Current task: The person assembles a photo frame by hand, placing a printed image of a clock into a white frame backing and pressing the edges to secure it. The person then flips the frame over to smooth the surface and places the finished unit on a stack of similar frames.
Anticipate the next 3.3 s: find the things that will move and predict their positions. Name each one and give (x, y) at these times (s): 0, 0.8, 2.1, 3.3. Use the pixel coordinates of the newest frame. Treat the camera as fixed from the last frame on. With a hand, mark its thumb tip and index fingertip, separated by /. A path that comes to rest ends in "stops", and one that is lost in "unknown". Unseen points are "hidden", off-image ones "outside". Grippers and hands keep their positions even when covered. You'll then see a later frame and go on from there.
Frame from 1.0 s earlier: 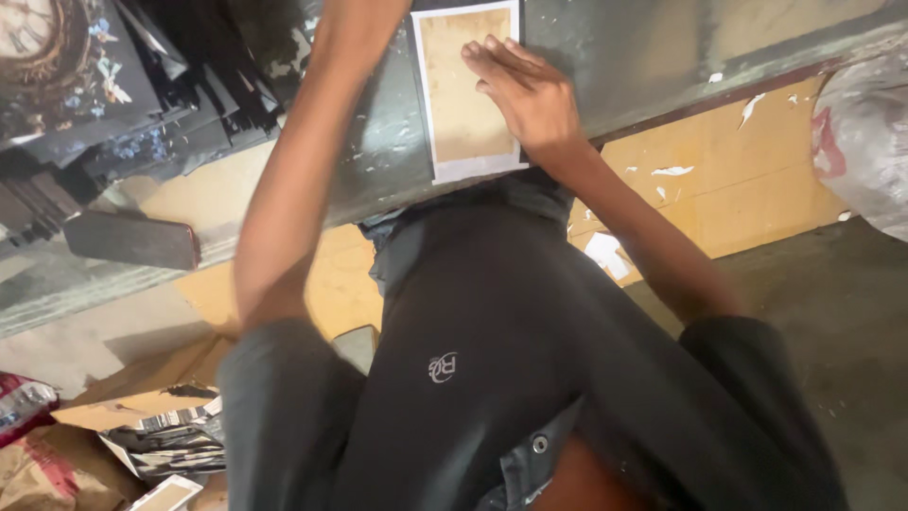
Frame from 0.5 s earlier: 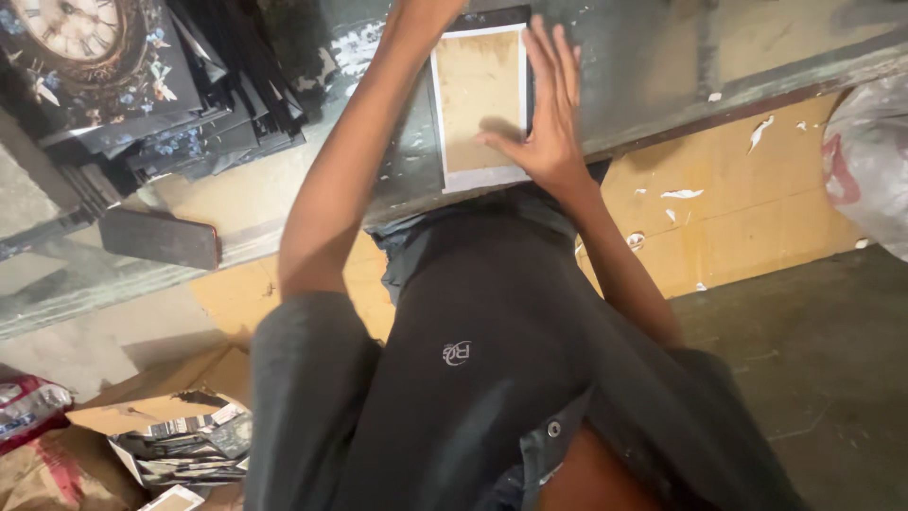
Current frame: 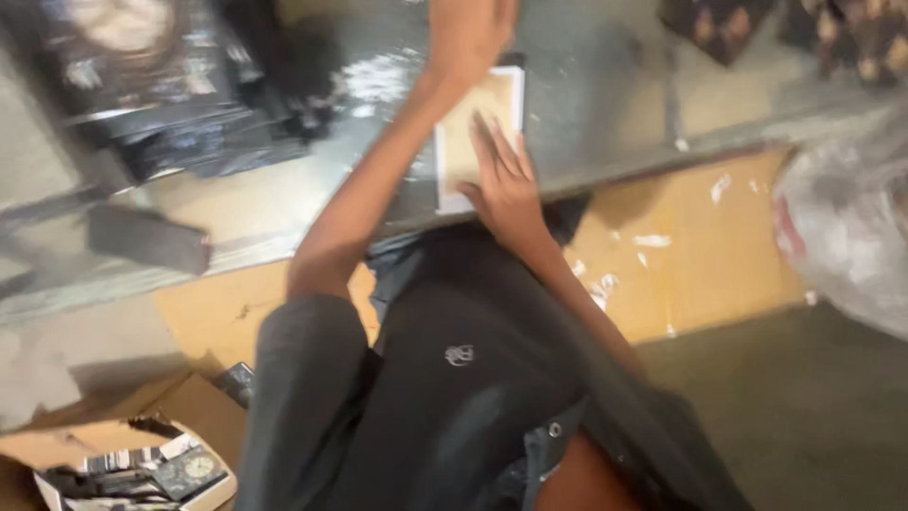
photo frame with tan backing and black-and-white edges: (480, 135) (547, 105) (477, 87) (480, 85)
left hand: (519, 9)/(520, 8) (498, 152)/(504, 108) (447, 31)/(450, 34) (428, 61)/(441, 28)
right hand: (465, 184)/(491, 126) (548, 144)/(558, 97) (534, 30)/(531, 32) (533, 55)/(526, 16)

